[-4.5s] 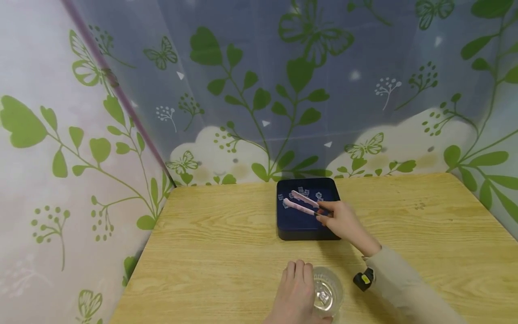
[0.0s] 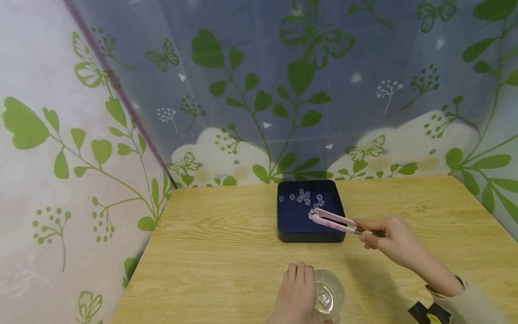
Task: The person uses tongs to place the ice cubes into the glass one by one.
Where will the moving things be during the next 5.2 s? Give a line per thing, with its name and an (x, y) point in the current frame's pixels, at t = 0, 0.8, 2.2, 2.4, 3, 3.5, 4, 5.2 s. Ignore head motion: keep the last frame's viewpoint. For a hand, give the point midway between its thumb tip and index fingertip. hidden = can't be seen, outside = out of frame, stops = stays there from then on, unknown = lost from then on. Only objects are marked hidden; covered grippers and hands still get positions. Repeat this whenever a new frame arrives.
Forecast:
pink tongs: (344, 224) (364, 277) (362, 269) (358, 256) (351, 234) (346, 214) (340, 206) (335, 210)
clear ice cube: (312, 214) (321, 264) hidden hidden hidden hidden hidden hidden
right hand: (350, 224) (370, 276) (364, 265) (362, 255) (357, 234) (351, 216) (345, 206) (338, 209)

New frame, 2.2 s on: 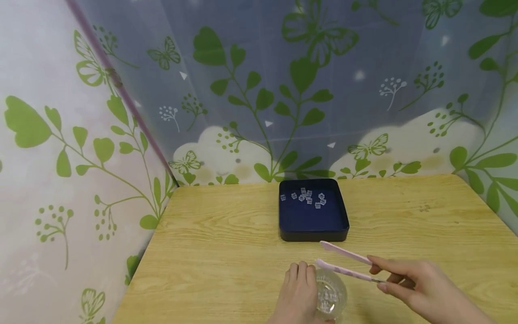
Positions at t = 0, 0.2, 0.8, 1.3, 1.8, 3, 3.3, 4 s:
pink tongs: (364, 268) (360, 255) (353, 233) (348, 213) (342, 205) (337, 209) stops
right hand: (366, 265) (365, 254) (359, 234) (354, 215) (347, 205) (340, 209) stops

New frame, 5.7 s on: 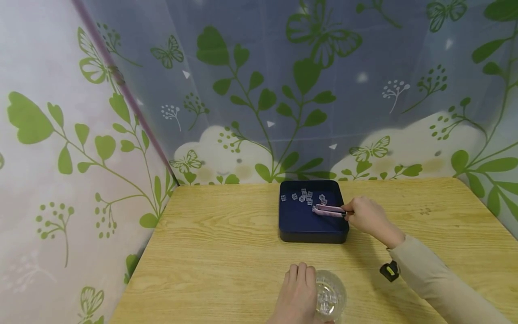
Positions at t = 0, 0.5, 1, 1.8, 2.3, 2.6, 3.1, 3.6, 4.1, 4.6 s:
pink tongs: (334, 212) (335, 210) (337, 208) (350, 215) (364, 246) (371, 269) (376, 284) (371, 280) (368, 256) (362, 227)
clear ice cube: (315, 209) (314, 207) (313, 204) (316, 208) (320, 237) (324, 260) (323, 277) hidden hidden hidden
right hand: (340, 209) (341, 208) (342, 207) (355, 214) (370, 243) (377, 264) (379, 277) (376, 272) (371, 257) (367, 229)

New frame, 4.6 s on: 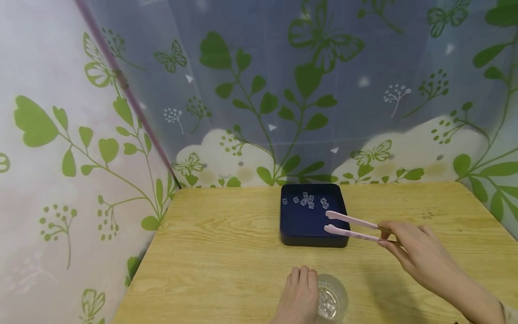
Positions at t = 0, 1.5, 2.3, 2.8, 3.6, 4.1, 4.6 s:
pink tongs: (364, 230) (334, 204) (330, 206) (327, 208) (329, 208) (331, 208) (339, 213)
right hand: (369, 232) (339, 203) (338, 207) (336, 209) (337, 209) (342, 211) (347, 215)

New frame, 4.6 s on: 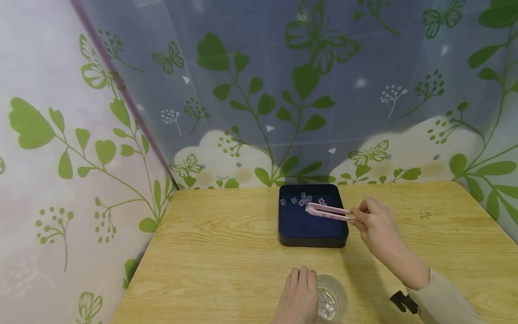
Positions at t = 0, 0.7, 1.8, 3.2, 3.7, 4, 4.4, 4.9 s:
pink tongs: (337, 213) (357, 241) (374, 293) (361, 251) (350, 218) (345, 210) (342, 202) (341, 201)
clear ice cube: (308, 209) (319, 234) (328, 289) hidden hidden hidden hidden hidden
right hand: (345, 215) (367, 243) (381, 290) (367, 249) (356, 217) (353, 209) (351, 203) (349, 199)

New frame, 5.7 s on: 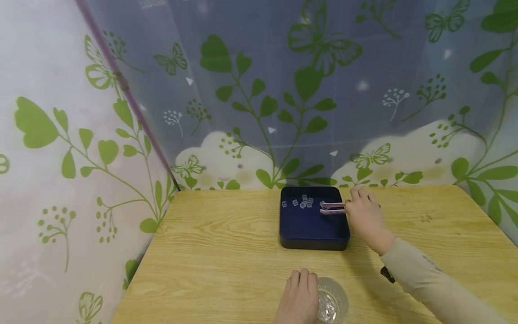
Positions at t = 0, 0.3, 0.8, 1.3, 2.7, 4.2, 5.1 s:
pink tongs: (338, 208) (336, 206) (335, 209) (332, 210) (336, 211) (362, 274) (367, 291)
clear ice cube: (323, 209) (323, 209) (320, 210) (315, 210) (313, 206) (320, 266) (321, 284)
right hand: (345, 206) (344, 206) (341, 210) (342, 213) (344, 213) (369, 269) (373, 288)

